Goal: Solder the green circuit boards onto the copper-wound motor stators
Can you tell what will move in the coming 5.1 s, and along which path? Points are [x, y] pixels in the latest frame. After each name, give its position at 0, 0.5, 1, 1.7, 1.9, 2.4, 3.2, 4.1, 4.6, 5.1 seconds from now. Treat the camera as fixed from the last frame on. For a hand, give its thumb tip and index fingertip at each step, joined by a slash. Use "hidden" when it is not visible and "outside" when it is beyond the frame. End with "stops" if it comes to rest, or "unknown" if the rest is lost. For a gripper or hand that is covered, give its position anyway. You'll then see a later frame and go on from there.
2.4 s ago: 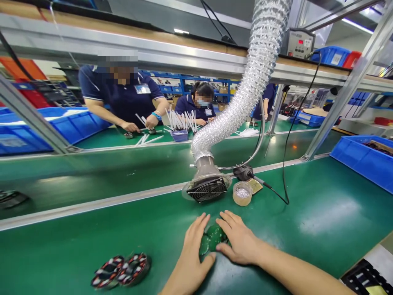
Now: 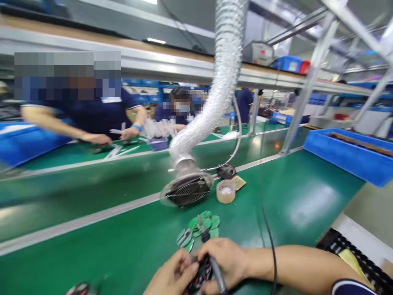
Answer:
soldering iron: [212, 258] [214, 257] [216, 257] [220, 261] [220, 255] [213, 224] [209, 250] [219, 246] [209, 261] [210, 258]
copper-wound motor stator: [200, 274] [203, 272] [206, 271] [202, 265] [204, 261] [204, 274] [199, 275] [201, 261] [195, 265] [199, 268]
round green circuit board: hidden hidden hidden hidden hidden [205, 220] [198, 249] [207, 254] [199, 265] [203, 263]

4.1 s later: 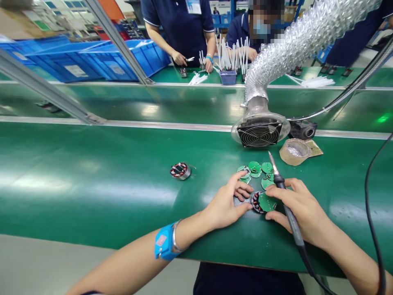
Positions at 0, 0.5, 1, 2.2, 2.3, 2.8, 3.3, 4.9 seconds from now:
soldering iron: [287, 205] [265, 206] [266, 203] [293, 205] [307, 206] [310, 240] [307, 245] hidden
round green circuit board: [267, 201] [257, 203] [259, 203] [263, 202] [264, 201] [264, 201] [264, 201] hidden
right hand: [268, 211]/[266, 196] [253, 213]/[251, 191] [254, 210]/[254, 192] [277, 198]/[270, 192] [291, 201]/[285, 184] [305, 237]/[291, 231] [302, 242]/[288, 234] unknown

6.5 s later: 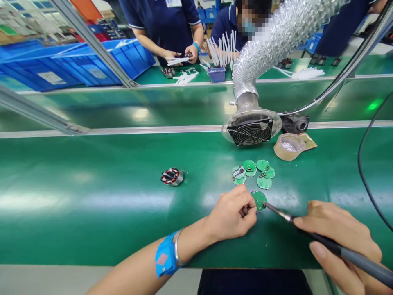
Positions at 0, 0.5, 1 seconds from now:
soldering iron: [322, 239] [313, 243] [311, 247]
right hand: [316, 238]/[296, 227] [307, 243]/[288, 235] [304, 245]/[285, 239]

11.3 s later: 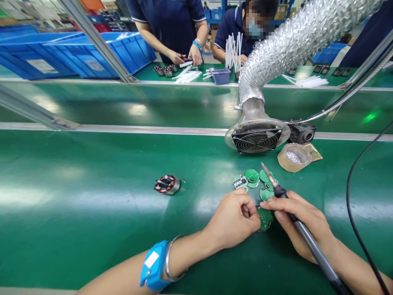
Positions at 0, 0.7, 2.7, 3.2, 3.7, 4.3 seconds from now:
soldering iron: [298, 224] [309, 258] hidden hidden hidden [291, 224]
copper-wound motor stator: [264, 221] [264, 220] hidden hidden [259, 215] [265, 222]
right hand: [280, 213]/[269, 206] [305, 258]/[288, 251] unknown

